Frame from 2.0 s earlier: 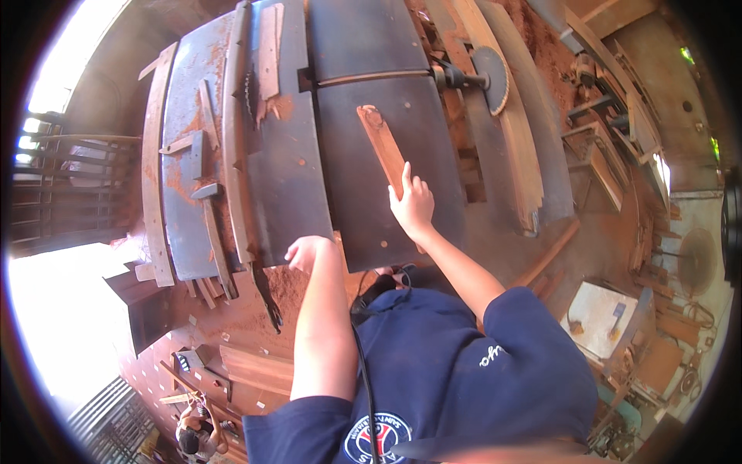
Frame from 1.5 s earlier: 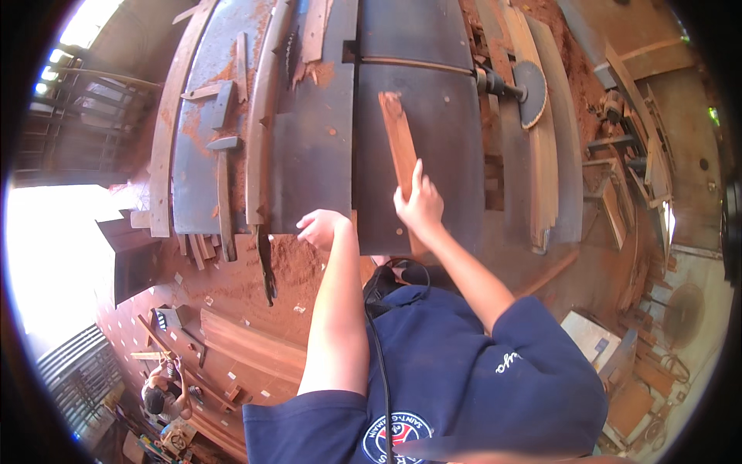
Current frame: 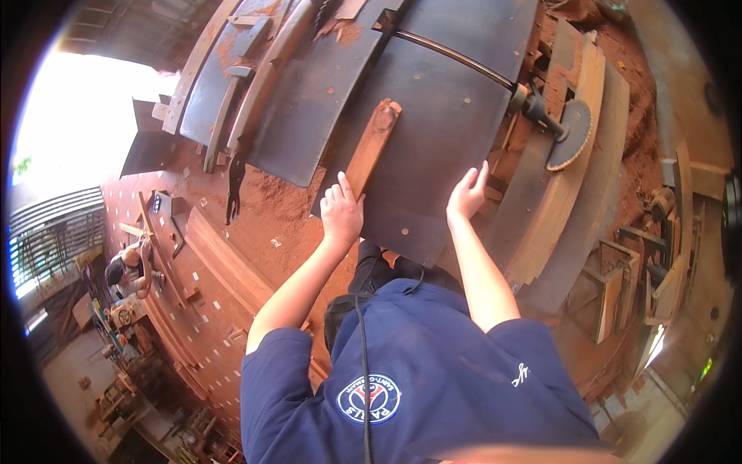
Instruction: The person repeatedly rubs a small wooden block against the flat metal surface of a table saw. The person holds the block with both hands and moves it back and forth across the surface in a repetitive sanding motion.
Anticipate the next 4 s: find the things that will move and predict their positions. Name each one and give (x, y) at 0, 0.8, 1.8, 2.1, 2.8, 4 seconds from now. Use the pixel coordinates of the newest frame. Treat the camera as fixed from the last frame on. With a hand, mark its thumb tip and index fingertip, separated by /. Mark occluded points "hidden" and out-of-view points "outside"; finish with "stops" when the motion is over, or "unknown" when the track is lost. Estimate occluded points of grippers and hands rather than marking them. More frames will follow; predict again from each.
small reddish wooden block: (357, 174) (368, 166) (356, 182) (358, 144) (363, 118) (384, 135)
left hand: (363, 195)/(340, 171) (373, 184)/(353, 157) (361, 201)/(340, 177) (364, 164)/(356, 140) (368, 129)/(367, 104) (390, 147)/(387, 123)
right hand: (472, 167)/(486, 164) (481, 165)/(474, 177) (480, 165)/(473, 180) (482, 163)/(473, 179) (483, 164)/(477, 179) (477, 168)/(470, 185)

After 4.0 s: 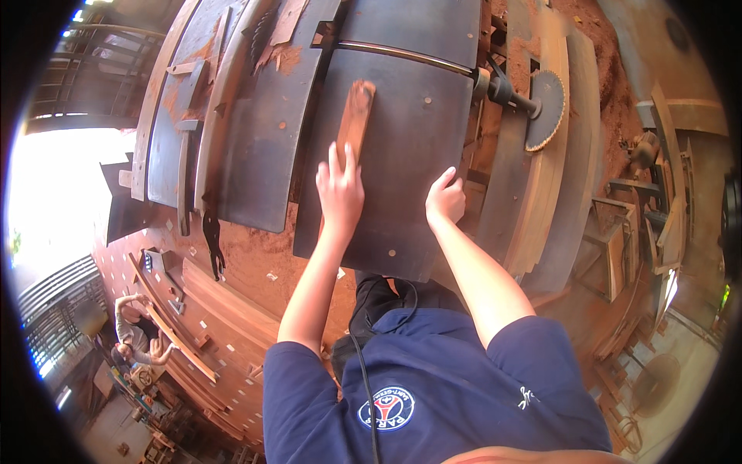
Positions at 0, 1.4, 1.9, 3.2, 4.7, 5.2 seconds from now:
small reddish wooden block: (347, 158) (352, 224) (324, 130) (342, 176) (367, 143) (361, 230)
left hand: (356, 169)/(347, 145) (360, 237)/(354, 215) (334, 132)/(324, 111) (346, 196)/(341, 174) (372, 162)/(370, 137) (366, 247)/(364, 225)

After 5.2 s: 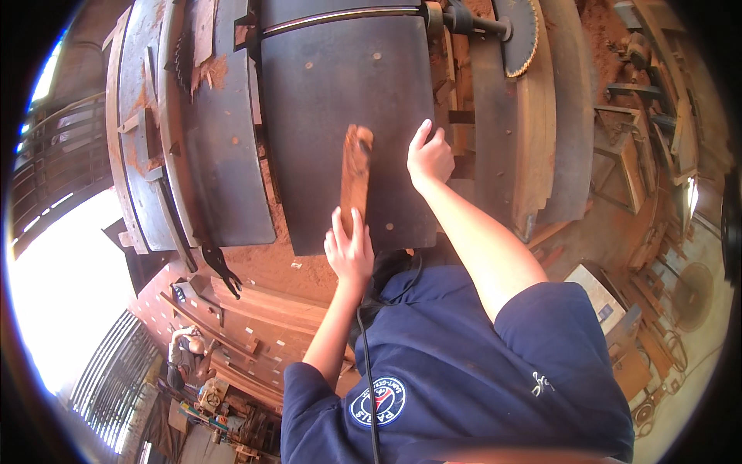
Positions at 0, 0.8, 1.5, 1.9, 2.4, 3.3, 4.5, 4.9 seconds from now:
small reddish wooden block: (352, 211) (343, 108) (361, 93) (343, 177) (373, 99) (317, 176) (281, 113) (293, 152)
left hand: (363, 226)/(353, 206) (353, 133)/(351, 108) (365, 120)/(370, 96) (346, 199)/(350, 177) (375, 124)/(380, 101) (326, 191)/(319, 173) (295, 121)/(282, 103) (308, 167)/(295, 148)

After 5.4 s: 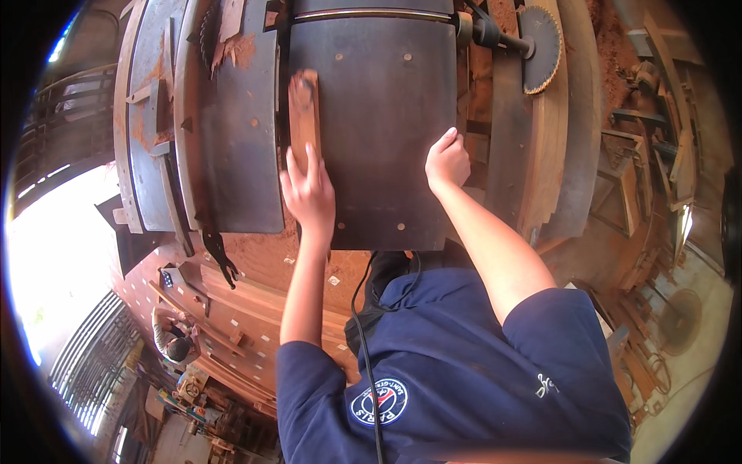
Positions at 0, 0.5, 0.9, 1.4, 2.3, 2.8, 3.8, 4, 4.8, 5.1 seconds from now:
small reddish wooden block: (306, 151) (305, 119) (313, 196) (297, 104) (344, 90) (361, 212) (350, 215) (373, 153) (359, 173) (366, 157)
left hand: (318, 165)/(308, 146) (318, 134)/(307, 115) (325, 214)/(317, 196) (312, 118)/(305, 97) (354, 113)/(356, 90) (360, 233)/(368, 218) (351, 230)/(362, 219) (368, 177)/(379, 163) (359, 193)/(369, 177) (371, 171)/(378, 156)

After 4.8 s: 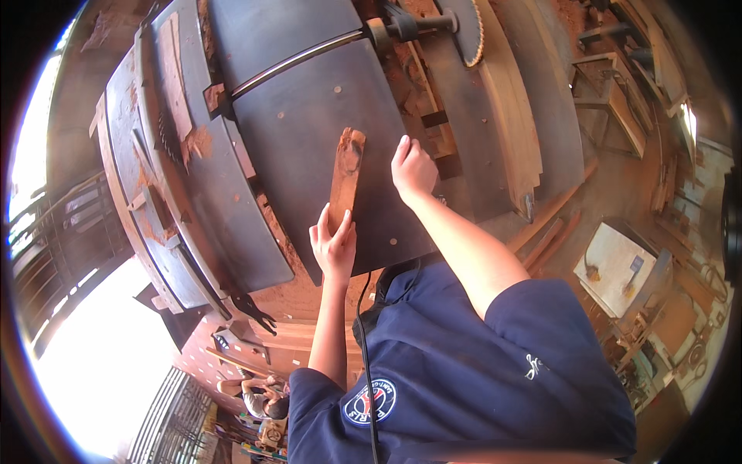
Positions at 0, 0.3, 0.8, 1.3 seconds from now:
small reddish wooden block: (341, 206) (341, 190) (358, 165) (359, 183)
left hand: (349, 223)/(350, 207) (351, 200)/(351, 186) (368, 174)/(366, 157) (369, 191)/(367, 177)
right hand: (405, 137)/(407, 150) (403, 136)/(403, 150) (477, 152)/(485, 145) (488, 132)/(525, 115)

